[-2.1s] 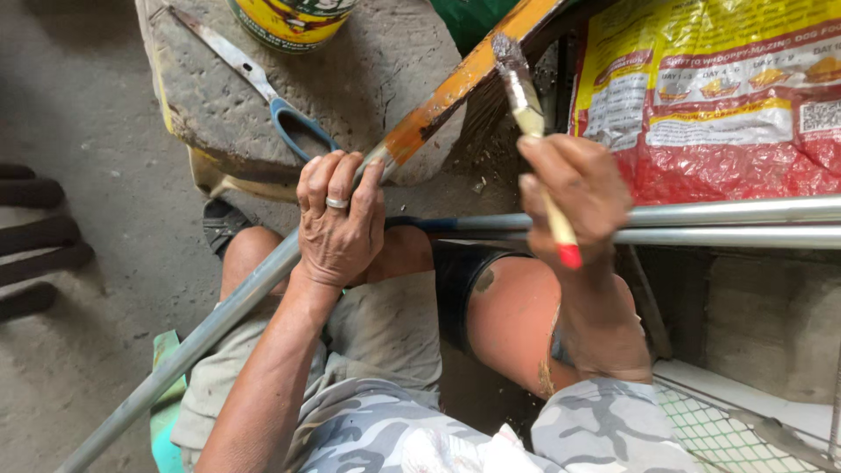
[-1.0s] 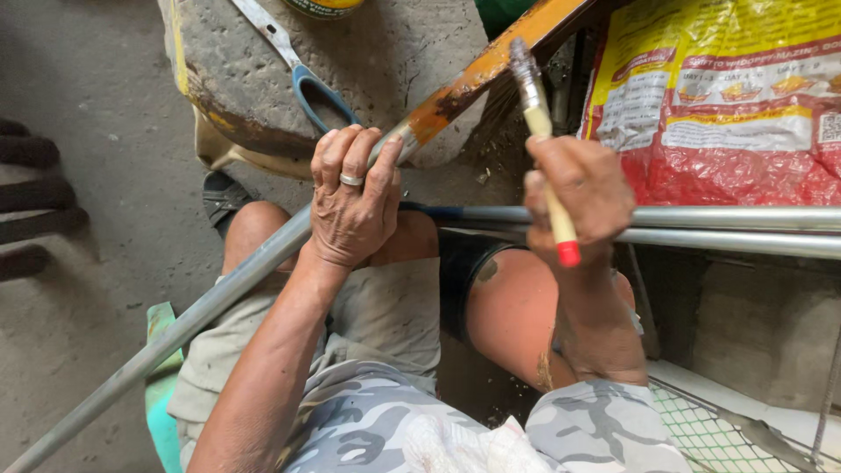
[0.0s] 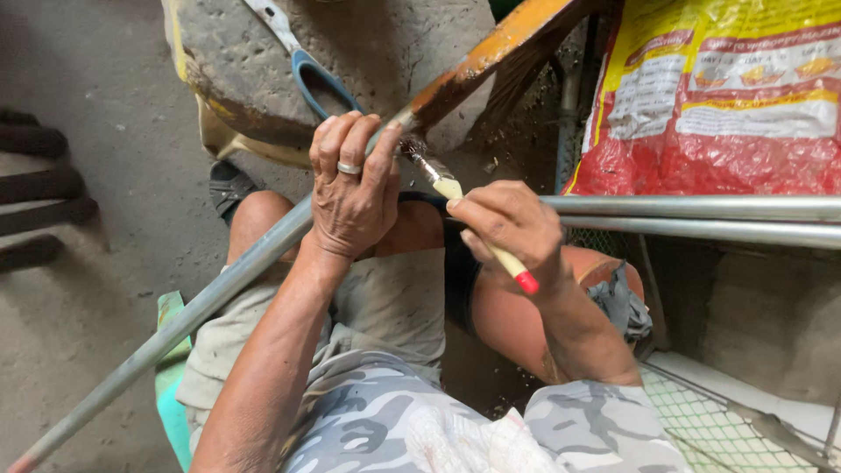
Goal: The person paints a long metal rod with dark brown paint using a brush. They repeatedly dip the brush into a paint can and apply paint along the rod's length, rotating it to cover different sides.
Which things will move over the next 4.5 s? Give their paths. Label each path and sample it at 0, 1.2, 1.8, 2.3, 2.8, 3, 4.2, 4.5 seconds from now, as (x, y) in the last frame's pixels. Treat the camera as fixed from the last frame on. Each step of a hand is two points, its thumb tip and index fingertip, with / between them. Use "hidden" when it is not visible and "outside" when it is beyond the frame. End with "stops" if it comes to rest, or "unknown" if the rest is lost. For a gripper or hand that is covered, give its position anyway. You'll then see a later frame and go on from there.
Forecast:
paintbrush with red-tipped cream handle: (467, 210) (472, 209) (498, 184) (488, 184) (485, 182) (577, 102) (498, 134) (556, 137)
long metal rod with flat blade: (334, 192) (362, 185) (359, 177) (348, 173) (343, 182) (342, 182) (321, 176) (326, 183)
left hand: (387, 164)/(392, 129) (384, 158)/(375, 121) (381, 158)/(374, 121) (376, 155)/(376, 119) (376, 156)/(380, 121) (376, 155)/(379, 120) (334, 217)/(325, 199) (330, 208)/(314, 197)
right hand: (467, 217)/(462, 194) (469, 211)/(469, 193) (490, 191)/(491, 174) (489, 192)/(485, 172) (491, 183)/(487, 170) (568, 126)/(567, 103) (515, 149)/(511, 131) (558, 123)/(561, 97)

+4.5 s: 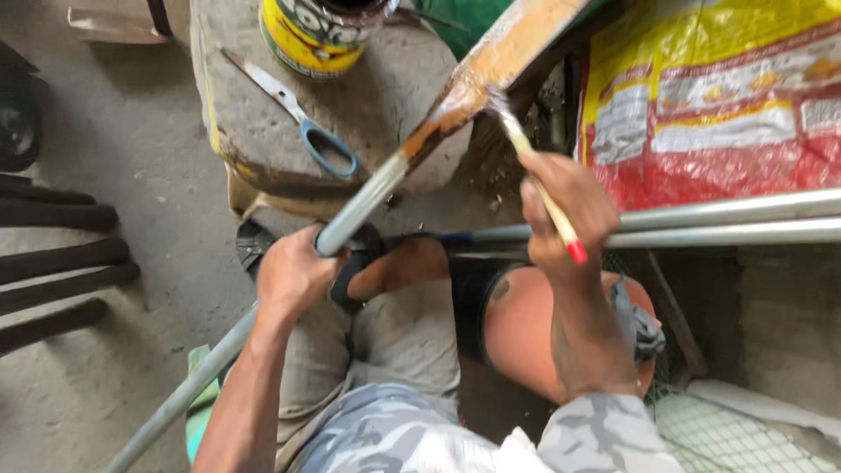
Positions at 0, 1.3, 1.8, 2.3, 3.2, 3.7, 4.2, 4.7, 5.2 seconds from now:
paintbrush with red-tipped cream handle: (534, 171) hidden outside outside outside (592, 40) (545, 77) outside (607, 21)
long metal rod with flat blade: (342, 226) (352, 224) (352, 224) (352, 224) (352, 224) (351, 222) (355, 213) stops
yellow and green paint can: (322, 29) (322, 29) outside outside outside outside stops
left hand: (346, 248)/(331, 239) (339, 149)/(273, 98) (378, 63)/outside (379, 66)/outside (373, 65)/outside (336, 237)/(297, 208) (355, 239)/(333, 209) (354, 241)/(334, 211) (354, 246)/(330, 211)

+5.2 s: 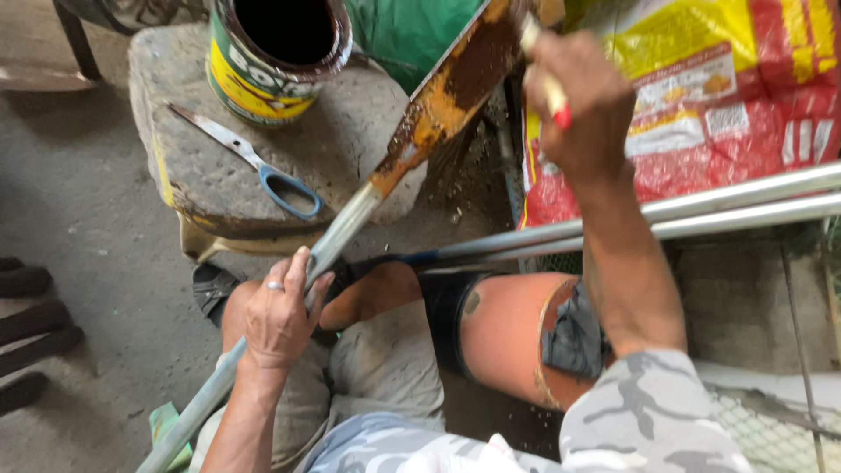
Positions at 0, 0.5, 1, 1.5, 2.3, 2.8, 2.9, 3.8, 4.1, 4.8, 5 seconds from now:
paintbrush with red-tipped cream handle: (536, 55) (536, 45) (552, 29) (515, 65) (530, 19) (544, 5) (522, 37) (528, 50) (526, 66) (525, 82) (501, 100)
right hand: (522, 76)/(520, 52) (525, 73)/(520, 46) (555, 19)/(547, 22) (499, 60)/(503, 33) (515, 52)/(519, 36) (535, 44)/(537, 20) (515, 52)/(523, 29) (503, 76)/(513, 55) (509, 86)/(519, 56) (512, 95)/(521, 70) (488, 113)/(497, 87)

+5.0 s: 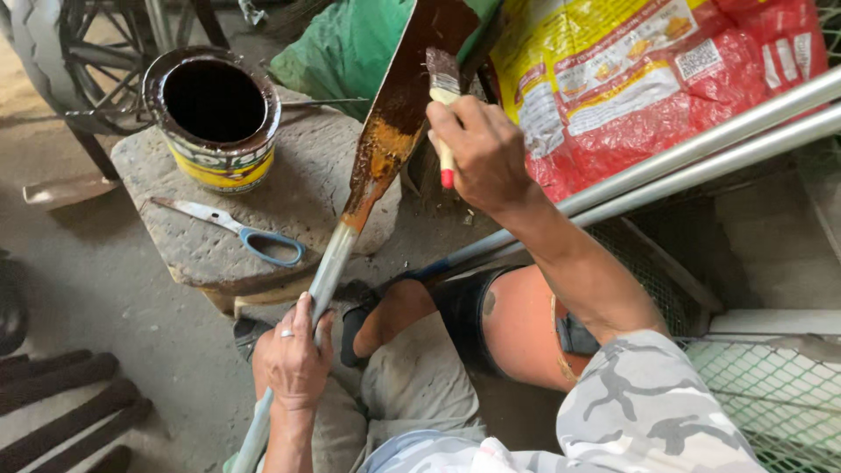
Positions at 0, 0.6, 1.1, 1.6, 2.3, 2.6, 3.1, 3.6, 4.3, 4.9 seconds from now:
paintbrush with red-tipped cream handle: (445, 116) (449, 71) (428, 62) (433, 104) (521, 10) (552, 24) (432, 169) (486, 74) hidden hidden
right hand: (438, 130)/(437, 106) (439, 85)/(439, 61) (420, 82)/(417, 53) (420, 119)/(415, 92) outside/(521, 12) (571, 14)/(553, 22) (428, 189)/(422, 171) (487, 86)/(475, 68) unknown

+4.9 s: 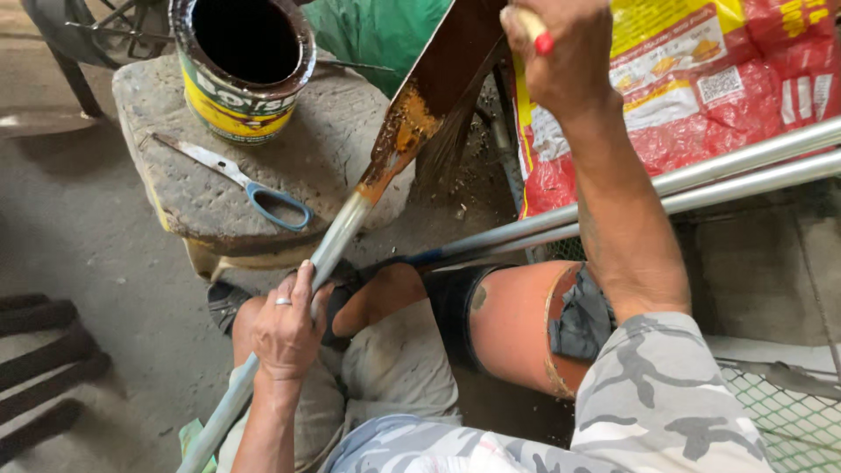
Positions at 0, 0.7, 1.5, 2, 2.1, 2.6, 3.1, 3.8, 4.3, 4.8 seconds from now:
paintbrush with red-tipped cream handle: hidden (478, 148) (466, 145) (448, 164) (463, 131) (458, 141) (457, 164) (493, 137) (498, 141) (470, 172)

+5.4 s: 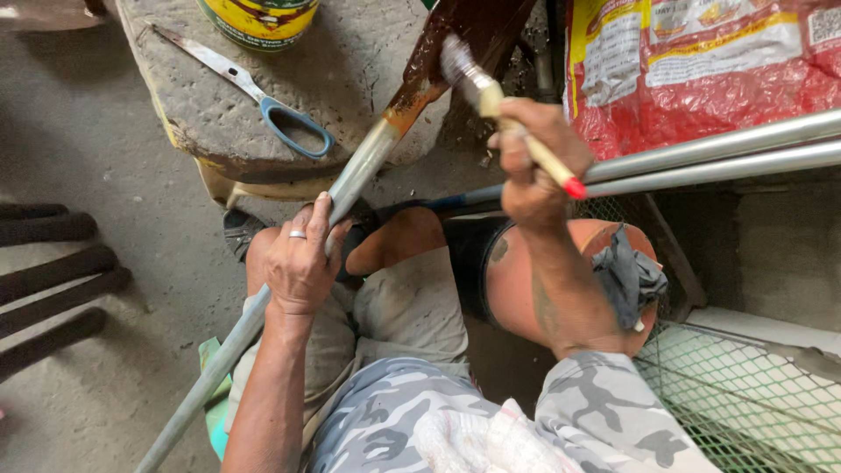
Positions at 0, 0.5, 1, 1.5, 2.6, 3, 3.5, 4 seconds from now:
paintbrush with red-tipped cream handle: (510, 121) (496, 130) (513, 127) (476, 149) (492, 79) (471, 79) (467, 132) (454, 154)
right hand: (513, 137)/(505, 116) (500, 134)/(494, 118) (511, 129)/(501, 114) (476, 146)/(473, 128) (490, 93)/(488, 71) (462, 88)/(459, 85) (466, 110)/(460, 104) (460, 170)/(454, 152)

